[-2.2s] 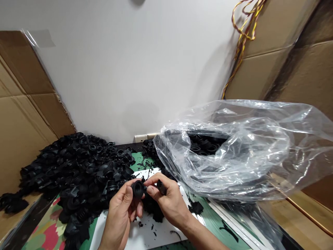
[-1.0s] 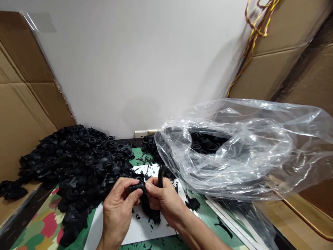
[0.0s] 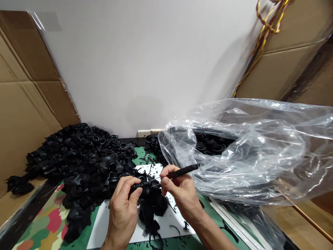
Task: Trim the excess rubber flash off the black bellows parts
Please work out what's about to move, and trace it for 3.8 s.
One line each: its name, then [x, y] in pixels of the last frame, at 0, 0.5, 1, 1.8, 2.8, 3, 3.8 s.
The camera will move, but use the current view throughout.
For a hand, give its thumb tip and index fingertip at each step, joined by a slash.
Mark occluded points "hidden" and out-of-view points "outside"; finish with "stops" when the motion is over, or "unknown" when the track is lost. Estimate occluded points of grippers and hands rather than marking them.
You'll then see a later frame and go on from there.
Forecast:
black-handled trimming tool: [176, 174] [169, 183] [166, 211] [172, 186] [183, 187] [176, 190] [175, 193]
left hand: [138, 186]/[141, 182] [138, 188]/[142, 185] [141, 188]/[145, 187] [140, 188]/[143, 187] [145, 187]/[145, 189] stops
right hand: [162, 176]/[161, 177] [152, 187]/[153, 186] [153, 192]/[147, 194] [155, 189]/[153, 189] [164, 188]/[161, 188] [159, 192]/[156, 194] [157, 194]/[153, 194]

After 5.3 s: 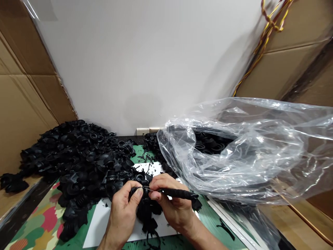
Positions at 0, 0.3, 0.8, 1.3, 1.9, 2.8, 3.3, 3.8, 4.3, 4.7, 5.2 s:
black-handled trimming tool: [172, 192] [171, 192] [175, 184] [171, 183] [187, 173] [173, 180] [170, 180] [182, 173] [172, 180] [170, 185] [188, 171]
black rubber bellows: [136, 192] [136, 192] [139, 192] [138, 192] [141, 195] [140, 192] [140, 193] [141, 196] [140, 194] [140, 195] [143, 197]
left hand: [143, 188]/[143, 190] [142, 187]/[142, 191] [145, 189]/[143, 187] [143, 189]/[143, 189] [149, 192]/[148, 191] [146, 190]/[146, 187] [145, 190]/[146, 188] [149, 193]/[148, 192] [145, 191]/[146, 188] [149, 191]/[148, 192] [149, 194]/[149, 194]
right hand: [154, 192]/[150, 194] [154, 193]/[149, 194] [162, 187]/[157, 186] [158, 187]/[154, 188] [171, 169]/[168, 171] [161, 184]/[157, 184] [159, 184]/[155, 185] [169, 170]/[165, 171] [161, 184]/[157, 183] [156, 191]/[153, 192] [171, 169]/[168, 169]

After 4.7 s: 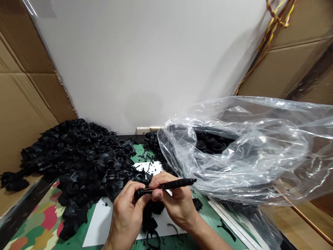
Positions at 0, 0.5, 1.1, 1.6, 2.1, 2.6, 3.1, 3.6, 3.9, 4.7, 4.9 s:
black-handled trimming tool: [170, 185] [188, 171] [171, 184] [168, 191] [186, 170] [168, 183] [174, 192] [177, 171] [161, 172] [160, 178] [159, 178]
black rubber bellows: [140, 194] [142, 197] [140, 196] [140, 197] [141, 198] [141, 199] [145, 200] [142, 193] [143, 188] [139, 184] [143, 185]
left hand: [149, 191]/[148, 191] [149, 194]/[148, 193] [151, 192]/[148, 192] [152, 192]/[148, 193] [147, 193]/[147, 192] [153, 192]/[150, 196] [151, 195]/[150, 199] [146, 193]/[146, 189] [144, 193]/[143, 180] [142, 188]/[138, 178] [145, 191]/[143, 178]
right hand: [156, 191]/[152, 192] [172, 169]/[168, 169] [158, 192]/[153, 190] [152, 196]/[148, 199] [174, 171]/[167, 172] [155, 189]/[151, 189] [158, 184]/[153, 189] [167, 173]/[163, 181] [153, 176]/[154, 183] [147, 186]/[145, 186] [148, 185]/[150, 189]

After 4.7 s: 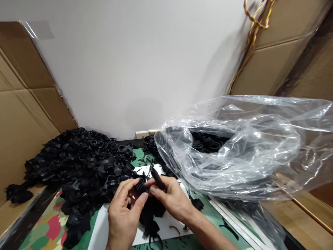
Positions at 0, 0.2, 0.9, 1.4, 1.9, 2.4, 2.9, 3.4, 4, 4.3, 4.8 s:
black-handled trimming tool: [159, 181] [158, 181] [161, 174] [160, 175] [158, 177] [159, 178] [160, 178] [173, 173] [166, 180] [165, 180] [170, 174]
black rubber bellows: [139, 188] [143, 189] [147, 189] [145, 189] [144, 192] [146, 192] [143, 193] [142, 197] stops
left hand: [142, 192]/[138, 182] [146, 194]/[143, 182] [150, 192]/[146, 182] [148, 192]/[145, 184] [146, 192]/[144, 188] [149, 196]/[147, 187] [146, 193]/[145, 189] [146, 194]/[147, 193] stops
right hand: [147, 189]/[145, 190] [147, 189]/[150, 192] [151, 181]/[159, 189] [150, 182]/[159, 190] [148, 183]/[158, 191] [147, 183]/[156, 190] [147, 185]/[156, 190] [165, 177]/[158, 175] [155, 184]/[155, 184] [154, 182]/[154, 185] [164, 176]/[161, 182]

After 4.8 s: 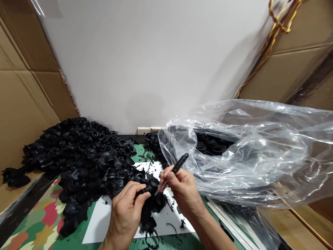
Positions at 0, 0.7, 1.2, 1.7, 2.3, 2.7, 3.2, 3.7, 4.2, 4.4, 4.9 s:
black-handled trimming tool: [173, 172] [168, 177] [178, 172] [193, 165] [199, 162] [200, 167] [188, 169] [184, 171] [200, 208] [229, 190] [220, 184]
black rubber bellows: [141, 193] [141, 194] [138, 192] [139, 192] [138, 191] [138, 189] [139, 186] [140, 187] [195, 126] [196, 129] hidden
left hand: [146, 189]/[147, 190] [146, 190]/[149, 192] [145, 189]/[147, 190] [144, 188]/[146, 189] [144, 188]/[144, 189] [145, 187]/[142, 187] [145, 185]/[143, 177] [146, 189]/[141, 178] [203, 129]/[199, 120] [200, 135]/[203, 125] [157, 187]/[160, 192]
right hand: [167, 173]/[163, 179] [158, 179]/[156, 182] [172, 172]/[168, 178] [189, 166]/[178, 169] [194, 164]/[185, 168] [188, 167]/[180, 168] [176, 168]/[171, 173] [172, 175]/[161, 177] [185, 207]/[170, 200] [211, 179]/[195, 178] [207, 175]/[183, 167]

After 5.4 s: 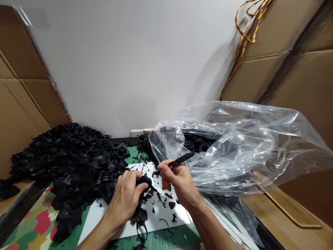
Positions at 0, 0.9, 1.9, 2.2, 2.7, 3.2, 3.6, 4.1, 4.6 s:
black-handled trimming tool: [174, 164] [162, 177] [161, 172] [165, 166] [169, 161] [151, 172] [149, 170] [154, 162] [158, 162]
black rubber bellows: [144, 182] [141, 182] [142, 184] [148, 190] [142, 181] [140, 178] [142, 185] [145, 182] [135, 177]
left hand: [143, 183]/[144, 181] [147, 183]/[145, 186] [148, 188]/[144, 186] [154, 196]/[147, 192] [147, 185]/[141, 178] [144, 180]/[143, 171] [142, 185]/[143, 192] [149, 187]/[151, 182] [139, 181]/[137, 171]
right hand: [162, 163]/[160, 169] [149, 176]/[148, 179] [146, 177]/[146, 180] [156, 165]/[154, 169] [161, 161]/[157, 166] [147, 174]/[148, 180] [147, 178]/[149, 181] [153, 164]/[154, 168] [152, 166]/[150, 164]

